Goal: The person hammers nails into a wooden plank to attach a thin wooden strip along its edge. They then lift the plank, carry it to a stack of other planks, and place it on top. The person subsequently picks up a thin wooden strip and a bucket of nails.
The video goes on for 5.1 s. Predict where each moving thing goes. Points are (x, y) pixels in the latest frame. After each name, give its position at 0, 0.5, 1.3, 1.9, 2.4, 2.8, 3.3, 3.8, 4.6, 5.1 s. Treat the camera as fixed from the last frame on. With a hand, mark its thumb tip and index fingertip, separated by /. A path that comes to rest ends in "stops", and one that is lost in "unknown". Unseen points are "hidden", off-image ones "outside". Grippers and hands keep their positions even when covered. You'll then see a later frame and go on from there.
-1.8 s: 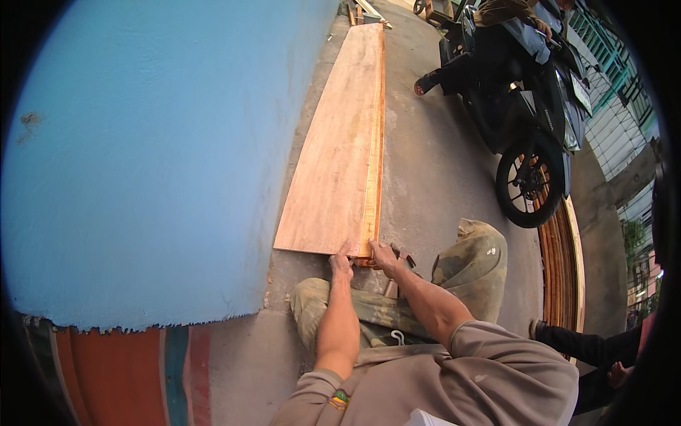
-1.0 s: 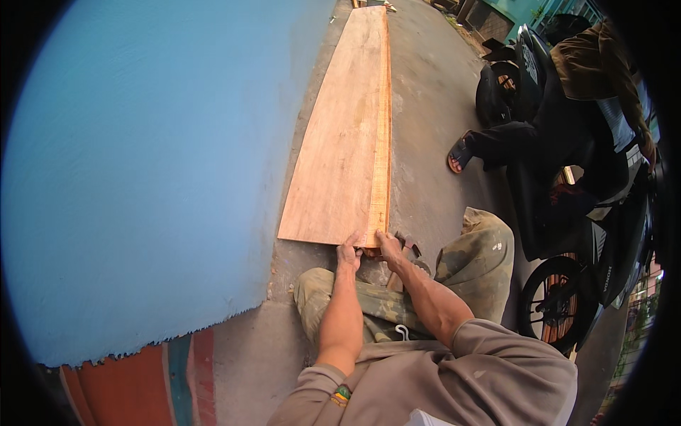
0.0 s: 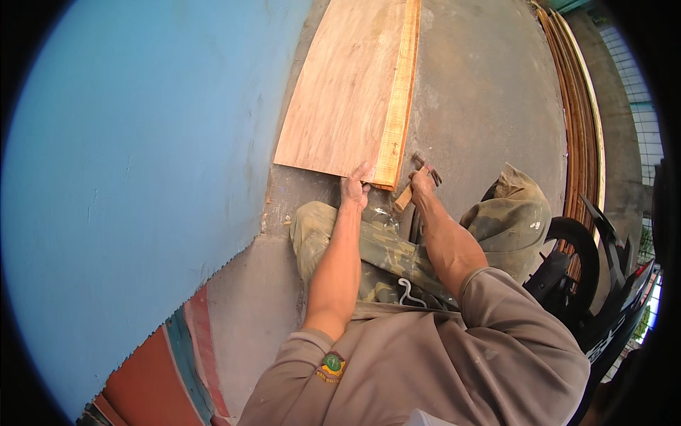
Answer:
claw hammer with wooden handle: (415, 181) (516, 98) (556, 135) (572, 64) outside outside outside outside outside outside
long plywood plank with edge strip: (362, 59) (366, 42) (344, 51) (344, 51) (344, 51) outside stops
left hand: (367, 165)/(363, 160) (354, 159)/(350, 160) (362, 156)/(360, 171) (421, 66)/(413, 78) outside outside outside stops
right hand: (412, 174)/(413, 178) (488, 86)/(480, 77) (539, 171)/(530, 157) (584, 87)/(576, 89) outside outside outside outside outside outside

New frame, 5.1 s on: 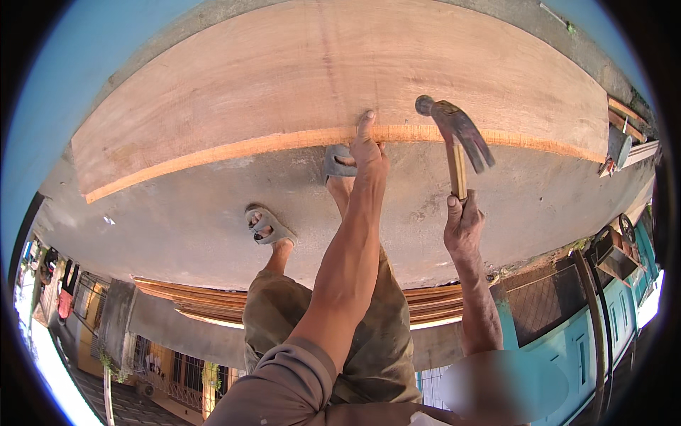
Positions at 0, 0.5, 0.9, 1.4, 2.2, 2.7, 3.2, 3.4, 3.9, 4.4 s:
claw hammer with wooden handle: (454, 151) (444, 171) (473, 203) (517, 284) (561, 180) (562, 159) (558, 150) (540, 149) (562, 147) (555, 156)
long plywood plank with edge strip: (333, 72) (343, 64) (343, 64) (343, 64) (343, 64) (343, 64) (343, 64) (343, 64) (342, 73) (349, 71)
left hand: (371, 114)/(364, 115) (401, 180)/(405, 177) (436, 233)/(441, 226) (475, 326)/(491, 318) (505, 130)/(499, 126) (508, 129)/(501, 126) (509, 132)/(505, 129) (510, 133)/(507, 129) (463, 124)/(456, 137) (465, 123)/(451, 127)
right hand: (447, 194)/(454, 198) (434, 218)/(441, 218) (447, 261)/(454, 258) (491, 330)/(498, 320) (554, 216)/(550, 219) (561, 201)/(562, 200) (559, 193)/(562, 191) (546, 187)/(550, 186) (564, 188)/(565, 187) (554, 189)/(556, 187)

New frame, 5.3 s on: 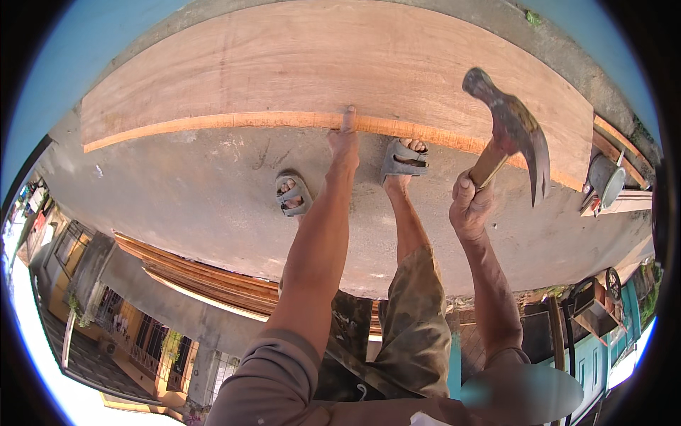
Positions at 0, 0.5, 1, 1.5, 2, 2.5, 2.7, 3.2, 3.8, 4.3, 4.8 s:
claw hammer with wooden handle: (500, 147) (422, 135) (459, 176) (553, 214) (557, 184) (563, 176) (544, 167) (561, 166) (542, 177) (564, 164) (538, 170)
long plywood plank with edge strip: (255, 66) (257, 67) (354, 61) (354, 61) (354, 61) (354, 61) (354, 61) (354, 61) (339, 60) (325, 57) (333, 61)
left hand: (351, 110)/(349, 121) (347, 109)/(342, 120) (422, 191)/(426, 183) (518, 253)/(521, 243) (516, 141)/(512, 137) (519, 145)/(514, 141) (519, 147)/(514, 144) (508, 147)/(502, 131) (489, 133)/(466, 135) (478, 125)/(456, 131) (481, 129)/(461, 135)
right hand: (450, 172)/(460, 172) (437, 172)/(448, 171) (454, 227)/(454, 218) (526, 256)/(527, 250) (548, 216)/(546, 218) (561, 212)/(557, 212) (548, 203)/(550, 197) (563, 206)/(565, 200) (544, 203)/(546, 202) (560, 203)/(560, 201) (545, 191)/(548, 191)

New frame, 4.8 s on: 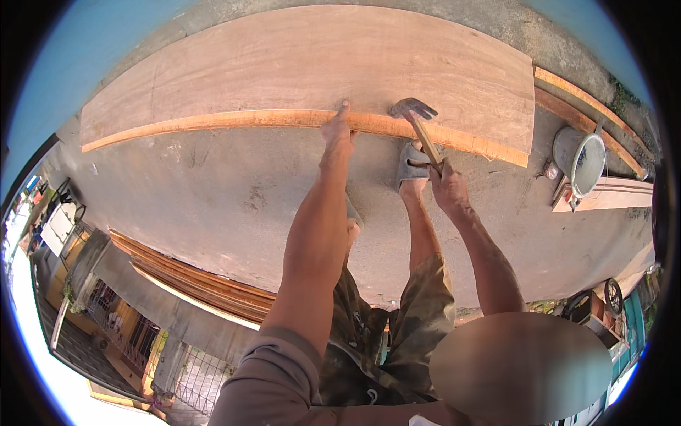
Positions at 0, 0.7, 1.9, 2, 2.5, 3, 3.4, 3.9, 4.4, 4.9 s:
claw hammer with wooden handle: (421, 131) (404, 144) (379, 236) (376, 257) (89, 213) (44, 188) (85, 148) (80, 187) (80, 170) (79, 161)
long plywood plank with edge strip: (215, 75) (241, 66) (218, 62) stops
left hand: (347, 102)/(339, 115) (342, 106)/(339, 125) (390, 197)/(387, 207) (374, 204)/(376, 214) (111, 282)/(129, 271) (67, 225)/(68, 222) (93, 212)/(95, 213) (89, 224)/(90, 224) (69, 201)/(70, 201) (75, 175)/(76, 176)
right hand: (438, 157)/(447, 158) (414, 183)/(419, 181) (481, 191)/(478, 188) (452, 209)/(444, 212) (112, 274)/(121, 283) (45, 202)/(53, 212) (86, 166)/(83, 169) (77, 209)/(79, 210) (95, 231)/(95, 234) (78, 174)/(78, 174)

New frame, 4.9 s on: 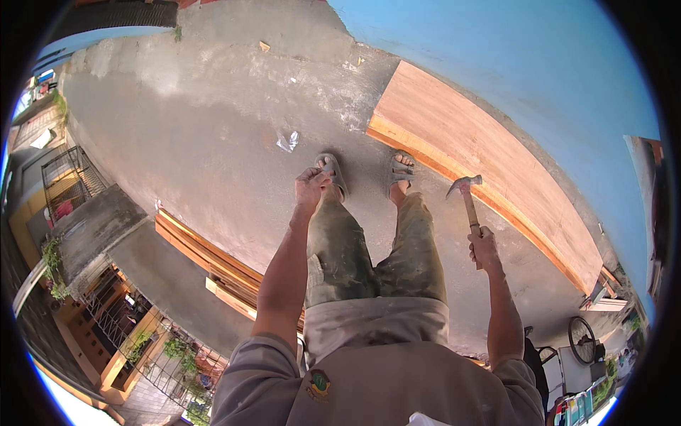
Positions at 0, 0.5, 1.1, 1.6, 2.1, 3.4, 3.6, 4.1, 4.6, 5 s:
claw hammer with wooden handle: (470, 210) (423, 215) (415, 187) (410, 128) (419, 143) (435, 116) (403, 129) stops
long plywood plank with edge strip: (511, 176) (511, 176) (511, 176) (511, 176) (511, 176) (471, 126) (483, 144) (494, 152) (477, 132) (480, 133)
small metal nail: hidden (371, 111) (395, 117) (395, 117) (395, 122) (395, 122) hidden hidden hidden hidden
left hand: (328, 173)/(328, 175) (365, 108)/(366, 111) (392, 116)/(391, 116) (393, 117)/(392, 116) (389, 103)/(384, 98) (396, 99)/(395, 104) (393, 99)/(393, 104) (389, 96)/(391, 102) (395, 100)/(396, 106) (394, 99)/(394, 104)
right hand: (472, 241)/(477, 244) (415, 232)/(412, 238) (403, 203)/(398, 213) (407, 151)/(411, 157) (412, 164)/(413, 173) (412, 140)/(414, 148) (401, 153)/(405, 159) (396, 152)/(401, 158) (404, 151)/(408, 157) (401, 153)/(406, 158)

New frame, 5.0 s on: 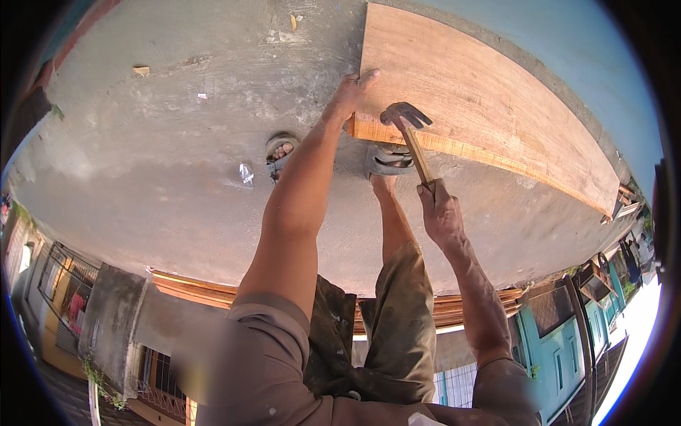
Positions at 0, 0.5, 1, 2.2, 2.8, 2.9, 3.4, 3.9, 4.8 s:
claw hammer with wooden handle: (412, 141) (506, 148) (429, 144) (420, 149) (465, 305) (461, 326) (490, 318) (557, 309) (582, 243)
small metal nail: hidden hidden hidden hidden hidden hidden hidden (580, 242) (589, 194)
left hand: (378, 73)/(377, 77) (380, 79)/(380, 82) (377, 72)/(377, 76) (307, 144)/(304, 143) (321, 206)/(319, 205) (322, 214)/(321, 213) (387, 242)/(385, 243) (581, 247)/(577, 244) (590, 198)/(587, 194)
right hand: (427, 190)/(435, 194) (451, 187)/(455, 185) (435, 187)/(443, 188) (416, 190)/(420, 191) (458, 315)/(452, 321) (456, 337)/(450, 338) (489, 332)/(484, 332) (546, 324)/(543, 326) (582, 257)/(575, 261)

